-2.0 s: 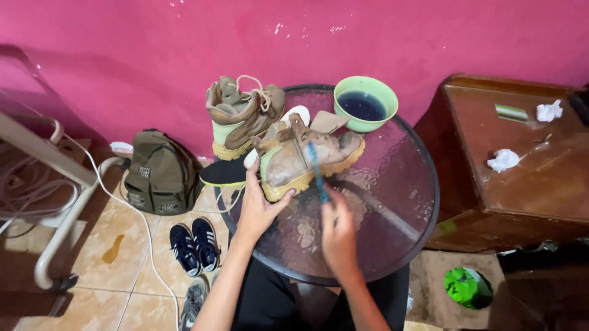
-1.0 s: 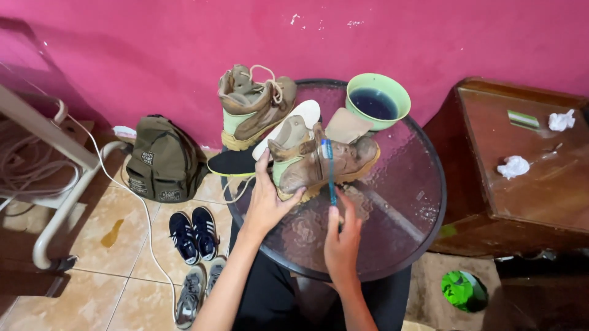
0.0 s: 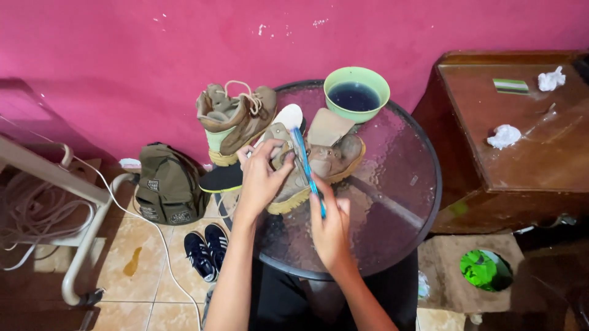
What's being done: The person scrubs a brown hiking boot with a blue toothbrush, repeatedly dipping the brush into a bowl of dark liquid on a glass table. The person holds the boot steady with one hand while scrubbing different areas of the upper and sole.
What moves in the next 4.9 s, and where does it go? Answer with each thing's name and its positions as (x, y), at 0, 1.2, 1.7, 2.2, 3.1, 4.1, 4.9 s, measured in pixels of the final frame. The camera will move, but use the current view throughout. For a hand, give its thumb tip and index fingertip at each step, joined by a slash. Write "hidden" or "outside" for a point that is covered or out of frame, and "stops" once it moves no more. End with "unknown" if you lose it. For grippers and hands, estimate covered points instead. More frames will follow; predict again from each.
blue toothbrush: (308, 170) (313, 192) (319, 170) (299, 183) (297, 184) (302, 178) (328, 164)
brown hiking boot with loose tongue: (306, 168) (306, 166) (299, 161) (295, 157) stops
left hand: (293, 157)/(286, 147) (289, 152)/(287, 143) (278, 150)/(281, 145) (269, 150)/(274, 137) (271, 161)/(278, 140) (267, 157)/(270, 135) (282, 153)/(271, 144)
right hand: (313, 196)/(312, 175) (320, 224)/(319, 203) (324, 199)/(326, 181) (306, 212)/(304, 194) (301, 215)/(301, 193) (310, 210)/(309, 189) (332, 185)/(336, 172)

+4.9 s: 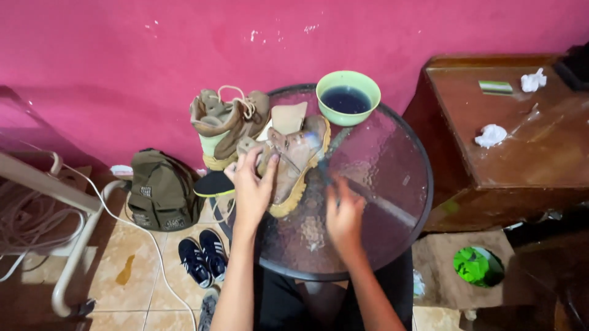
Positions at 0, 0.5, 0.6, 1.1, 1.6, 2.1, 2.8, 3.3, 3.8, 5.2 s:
blue toothbrush: (323, 167) (313, 169) (327, 164) (321, 180) (331, 160) (327, 166) (324, 166) (308, 183) (299, 190) (304, 201)
left hand: (278, 158)/(267, 149) (281, 158)/(269, 150) (279, 158)/(268, 147) (275, 156)/(264, 146) (273, 156)/(259, 149) (259, 152)/(249, 144) (259, 158)/(248, 149) (252, 162)/(246, 150) (252, 168)/(250, 148) (241, 180)/(251, 152)
right hand: (328, 188)/(331, 175) (319, 190)/(317, 174) (332, 184)/(332, 171) (328, 206)/(328, 190) (335, 181)/(336, 168) (328, 187)/(331, 175) (329, 190)/(329, 175) (323, 211)/(321, 199) (310, 219)/(305, 200) (318, 224)/(312, 207)

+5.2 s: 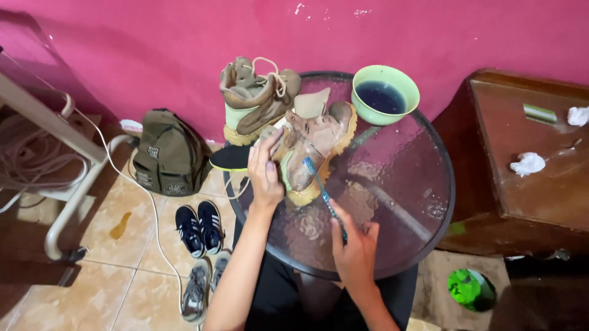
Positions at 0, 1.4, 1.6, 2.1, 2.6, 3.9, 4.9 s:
blue toothbrush: (324, 194) (314, 209) (313, 217) (329, 199) (317, 213) (355, 199) (407, 105)
brown hiking boot with loose tongue: (310, 145) (309, 148) (306, 147) (309, 146) (310, 145) (318, 150) (332, 147)
left hand: (267, 161)/(281, 133) (273, 168)/(286, 135) (267, 164)/(279, 133) (271, 163)/(282, 133) (273, 150)/(279, 132) (288, 154)/(281, 138) (320, 169)/(314, 178)
right hand: (334, 221)/(331, 202) (330, 234)/(323, 217) (331, 243)/(323, 226) (348, 233)/(343, 211) (335, 244)/(329, 224) (368, 225)/(363, 206) (412, 121)/(415, 121)

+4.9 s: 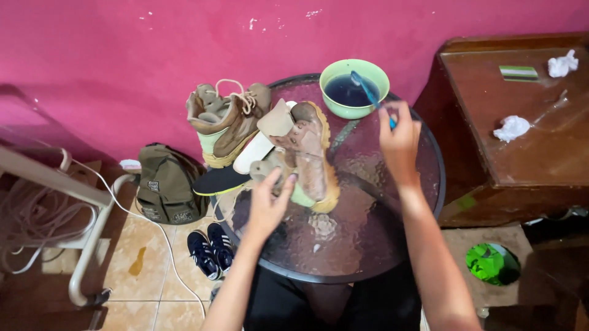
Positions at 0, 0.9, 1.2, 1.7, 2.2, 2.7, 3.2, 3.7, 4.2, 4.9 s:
blue toothbrush: (372, 97) (319, 200) (315, 200) (328, 192) (319, 206) (325, 205) (316, 210) (311, 211) (310, 209) (311, 200)
left hand: (295, 178)/(291, 188) (302, 185)/(307, 182) (301, 189)/(306, 177) (302, 186)/(299, 195) (297, 188)/(296, 200) (299, 188)/(296, 201) (287, 187)/(289, 173) (294, 191)/(290, 175) (282, 189)/(279, 174) (284, 182)/(275, 164)
right hand: (380, 112)/(384, 110) (343, 235)/(337, 220) (339, 231)/(331, 216) (343, 226)/(339, 208) (335, 249)/(332, 230) (340, 241)/(336, 224) (339, 249)/(331, 229) (337, 245)/(327, 227) (338, 236)/(324, 218) (327, 229)/(322, 212)

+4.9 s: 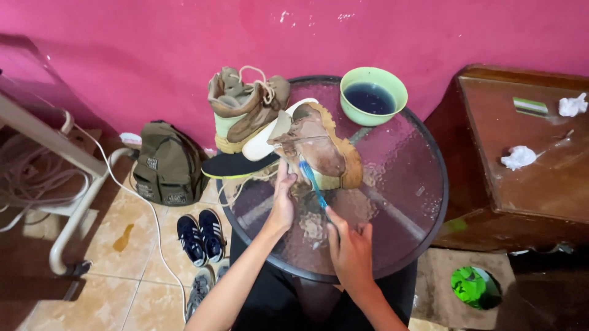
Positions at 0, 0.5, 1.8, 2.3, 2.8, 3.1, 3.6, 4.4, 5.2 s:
blue toothbrush: (318, 196) (336, 169) (324, 178) (332, 170) (328, 178) (329, 183) (328, 167) (317, 191) (329, 170)
brown hiking boot with loose tongue: (318, 148) (330, 126) (325, 128) (327, 124) (321, 124) (324, 129) (330, 131) (329, 127) (327, 125)
left hand: (292, 176)/(284, 157) (311, 145)/(304, 127) (295, 140)/(297, 123) (289, 132)/(297, 117) (290, 140)/(294, 122) (295, 142)/(297, 124) (303, 141)/(305, 124) (301, 134)/(307, 121) (304, 135)/(309, 116)
right hand: (330, 227)/(327, 209) (342, 196)/(342, 187) (332, 204)/(330, 197) (340, 197)/(338, 188) (336, 205)/(335, 191) (336, 212)/(335, 198) (334, 196)/(334, 178) (328, 221)/(324, 203) (336, 200)/(336, 182)

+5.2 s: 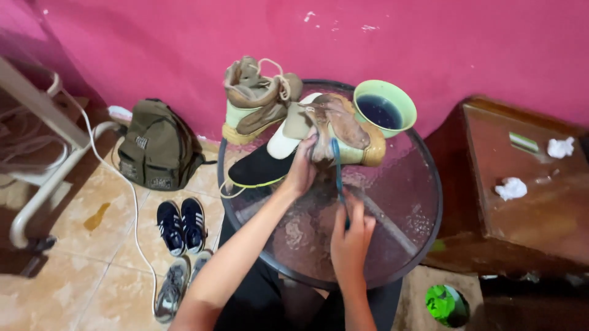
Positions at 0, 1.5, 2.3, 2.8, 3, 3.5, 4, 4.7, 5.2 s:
blue toothbrush: (339, 177) (330, 182) (329, 175) (332, 189) (336, 167) (327, 184) (327, 175) (324, 177) (322, 188)
left hand: (316, 138)/(323, 120) (318, 139)/(323, 125) (305, 134)/(313, 125) (311, 133)/(318, 116) (312, 135)/(324, 115) (309, 134)/(314, 111) (307, 137)/(315, 117) (310, 132)/(323, 122) (299, 133)/(314, 117)
right hand: (342, 208)/(343, 189) (333, 205)/(335, 189) (334, 207)/(335, 189) (333, 223)/(335, 206) (338, 196)/(337, 181) (328, 216)/(329, 200) (330, 204)/(330, 190) (328, 205)/(328, 196) (332, 221)/(331, 205)

